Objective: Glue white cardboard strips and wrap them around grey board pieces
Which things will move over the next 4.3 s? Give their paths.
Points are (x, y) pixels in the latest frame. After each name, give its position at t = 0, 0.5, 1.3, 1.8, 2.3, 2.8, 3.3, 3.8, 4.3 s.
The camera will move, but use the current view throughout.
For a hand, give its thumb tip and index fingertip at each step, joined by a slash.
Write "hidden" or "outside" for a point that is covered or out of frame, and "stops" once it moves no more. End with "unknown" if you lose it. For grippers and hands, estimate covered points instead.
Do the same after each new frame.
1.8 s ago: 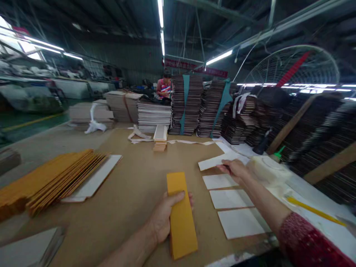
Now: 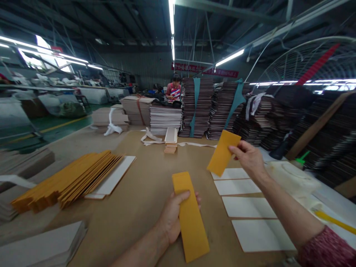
white strip with yellow back: (224, 153) (220, 162) (216, 164) (222, 166) stops
white strip with yellow back: hidden hidden hidden (186, 218) (179, 208) outside outside stops
white strip with yellow back: hidden hidden hidden hidden hidden hidden outside (199, 197) (172, 224)
thin stack of yellow-backed white strips: (190, 215) (190, 212) (188, 212) (179, 203) (130, 198) (112, 261) (112, 247) (114, 261) outside
left hand: (191, 193)/(193, 193) (190, 195)/(195, 195) (189, 196)/(194, 192) (192, 195)/(190, 183) (120, 186)/(122, 179) (103, 245)/(110, 223) (134, 247)/(128, 228) (109, 239)/(119, 232) (93, 245)/(98, 231)
right hand: (226, 148)/(226, 151) (220, 162)/(222, 159) (217, 166)/(218, 161) (186, 183)/(189, 190) (194, 208)/(195, 216) outside/(185, 243) outside (197, 213)/(202, 223) (175, 232)/(174, 226)

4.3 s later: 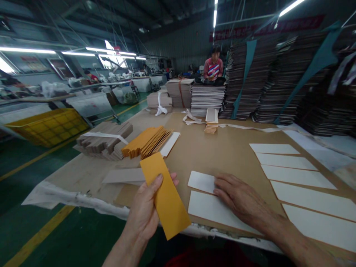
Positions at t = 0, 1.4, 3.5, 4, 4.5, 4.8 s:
thin stack of yellow-backed white strips: (165, 194) (171, 200) (217, 171) stops
white strip with yellow back: hidden hidden hidden (169, 139) (184, 139) (209, 142)
white strip with yellow back: hidden hidden hidden (167, 136) (181, 130) (208, 139)
left hand: (167, 178)/(167, 172) (185, 187)/(184, 186) (169, 147)/(167, 142) (168, 147)/(166, 142) (175, 143)/(173, 148) (197, 155)/(195, 158)
right hand: (217, 191)/(216, 188) (253, 226)/(248, 212) unknown

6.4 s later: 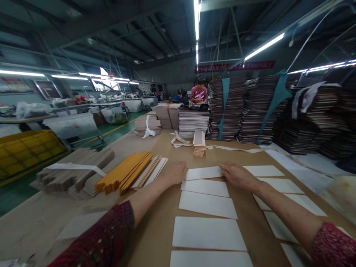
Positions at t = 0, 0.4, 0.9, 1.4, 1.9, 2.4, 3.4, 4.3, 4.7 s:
white strip with yellow back: (211, 260) (211, 260) (211, 260) (211, 260) (211, 260) (211, 260) (211, 260) outside (226, 266)
left hand: (191, 172)/(190, 166) (187, 180)/(187, 175) (187, 180)/(187, 175) (180, 194)/(185, 195) (178, 209)/(183, 205) (191, 185)/(190, 177) (192, 181)/(192, 174) (172, 254)/(178, 228) (172, 250)/(178, 227)
right hand: (219, 175)/(219, 171) (216, 179)/(213, 172) (216, 179)/(215, 175) (231, 191)/(224, 191) (237, 211)/(235, 211) (224, 193)/(229, 194) (219, 183)/(221, 181) outside/(249, 265) outside

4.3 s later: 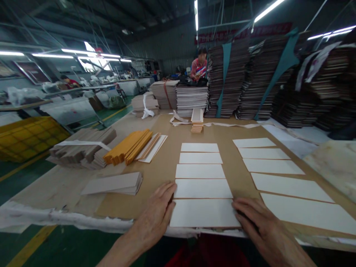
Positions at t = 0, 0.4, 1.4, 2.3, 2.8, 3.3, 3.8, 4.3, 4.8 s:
white strip with yellow back: (204, 213) (223, 202) stops
left hand: (172, 202)/(177, 187) (172, 200)/(176, 185) (327, 245)/(309, 211) (300, 218)/(305, 208) stops
right hand: (241, 215)/(232, 207) (300, 225)/(288, 224) outside outside outside outside outside outside outside

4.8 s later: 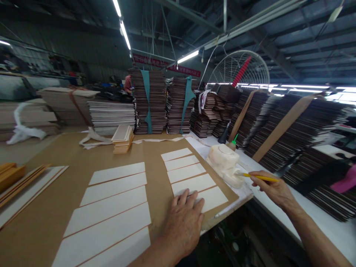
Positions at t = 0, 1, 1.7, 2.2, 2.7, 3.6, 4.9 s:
yellow-handled glue brush: (257, 177) (267, 175) (260, 172) (268, 175) (250, 164) (181, 148) (182, 148)
left hand: (202, 214)/(205, 203) (203, 214)/(205, 203) (203, 214)/(205, 203) (205, 217)/(204, 204) (170, 176)/(172, 172) (164, 168)/(164, 167) (165, 168)/(164, 167)
right hand: (253, 177)/(251, 176) (260, 173)/(260, 173) (256, 169)/(256, 172) (261, 171)/(261, 174) (253, 162)/(252, 167) (180, 144)/(180, 147) (181, 143)/(181, 146)

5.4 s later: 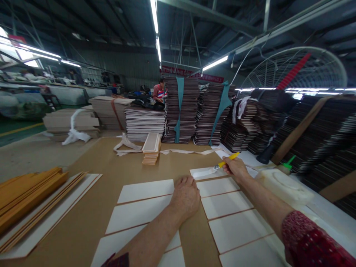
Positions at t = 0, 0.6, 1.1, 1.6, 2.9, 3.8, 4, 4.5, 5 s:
yellow-handled glue brush: (226, 162) (233, 159) (236, 161) (224, 176) (243, 172) (240, 186) (236, 191) (233, 193) (251, 188)
left hand: (198, 190)/(196, 187) (197, 190)/(196, 187) (195, 193)/(197, 192) (195, 200)/(199, 204) (195, 201)/(201, 204) (202, 214)/(206, 220) (201, 245)/(214, 233) (205, 245)/(213, 228) (204, 245)/(213, 226)
right hand: (223, 157)/(223, 159) (230, 155)/(231, 157) (232, 156)/(232, 161) (222, 170)/(221, 175) (239, 167)/(243, 174) (237, 178)/(238, 187) (233, 183)/(233, 190) (228, 185)/(228, 193) (245, 182)/(249, 193)

